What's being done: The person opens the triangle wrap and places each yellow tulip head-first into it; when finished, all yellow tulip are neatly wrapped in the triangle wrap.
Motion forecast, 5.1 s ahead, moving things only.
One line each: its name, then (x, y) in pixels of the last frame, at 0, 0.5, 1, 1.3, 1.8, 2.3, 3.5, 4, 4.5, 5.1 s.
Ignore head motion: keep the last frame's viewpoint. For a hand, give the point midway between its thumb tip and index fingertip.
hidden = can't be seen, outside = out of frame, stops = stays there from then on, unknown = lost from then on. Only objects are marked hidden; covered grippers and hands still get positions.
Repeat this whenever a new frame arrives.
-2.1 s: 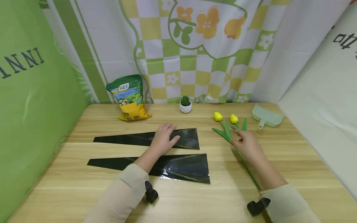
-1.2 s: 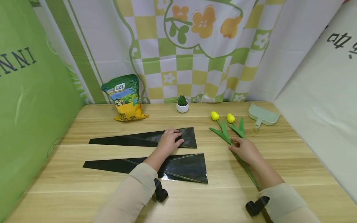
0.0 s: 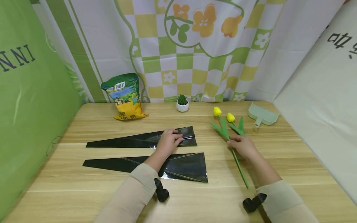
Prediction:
yellow tulip with green stem: (229, 141) (228, 131) (229, 124) (233, 123) (236, 121) (234, 121) (235, 120) (235, 120) (236, 120) (228, 123)
right hand: (230, 139) (228, 130) (230, 124) (233, 121) (235, 120) (233, 120) (233, 119) (233, 119) (233, 120) (227, 123)

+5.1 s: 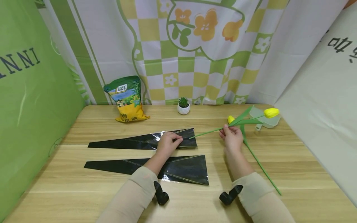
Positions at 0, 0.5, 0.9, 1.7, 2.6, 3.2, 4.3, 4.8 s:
yellow tulip with green stem: (229, 126) (216, 130) (210, 131) (200, 133) (198, 136) stops
right hand: (228, 125) (215, 129) (208, 131) (199, 134) (206, 137) (226, 131) (221, 130) (223, 130)

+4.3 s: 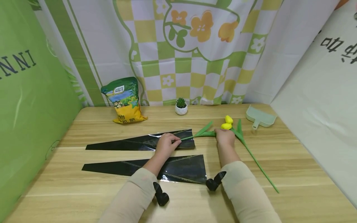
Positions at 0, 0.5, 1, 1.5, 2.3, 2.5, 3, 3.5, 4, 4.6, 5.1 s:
yellow tulip with green stem: (194, 136) (194, 136) (195, 136) (193, 133) (181, 137) (181, 137) (180, 137) (180, 138) (170, 139) (161, 141) (155, 141)
right hand: (219, 130) (220, 130) (218, 128) (217, 126) (203, 130) (203, 130) (210, 128) (215, 127) (205, 133) (197, 135) (193, 136)

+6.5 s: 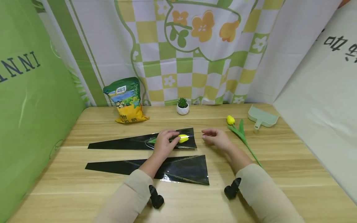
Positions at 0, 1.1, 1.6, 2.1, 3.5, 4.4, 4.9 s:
yellow tulip with green stem: (246, 143) (246, 143) (246, 143) (247, 144) (250, 135) (223, 148) (219, 150)
left hand: (183, 135) (194, 165) (194, 167) (194, 164) (192, 161) stops
right hand: (205, 134) (253, 147) (255, 153) (253, 152) (239, 142) (213, 153) (208, 155)

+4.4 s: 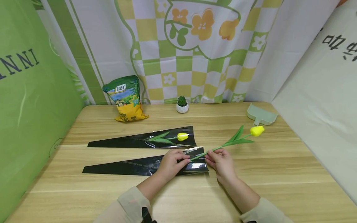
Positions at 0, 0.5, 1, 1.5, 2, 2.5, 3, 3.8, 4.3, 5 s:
yellow tulip with green stem: (222, 146) (218, 148) (217, 148) (217, 148) (217, 149) (217, 149) (210, 151) (195, 154) (193, 154) (192, 156)
right hand: (213, 151) (208, 153) (208, 152) (221, 148) (234, 143) (239, 141) (231, 143) (214, 148) (215, 147) (229, 144)

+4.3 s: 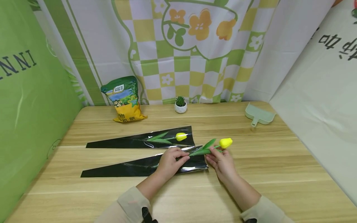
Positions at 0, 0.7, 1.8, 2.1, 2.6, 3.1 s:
yellow tulip with green stem: (191, 154) (191, 156) (173, 161) (168, 162) (162, 163) (158, 163)
right hand: (214, 146) (227, 144) (209, 154) (206, 155) (202, 156) (198, 157)

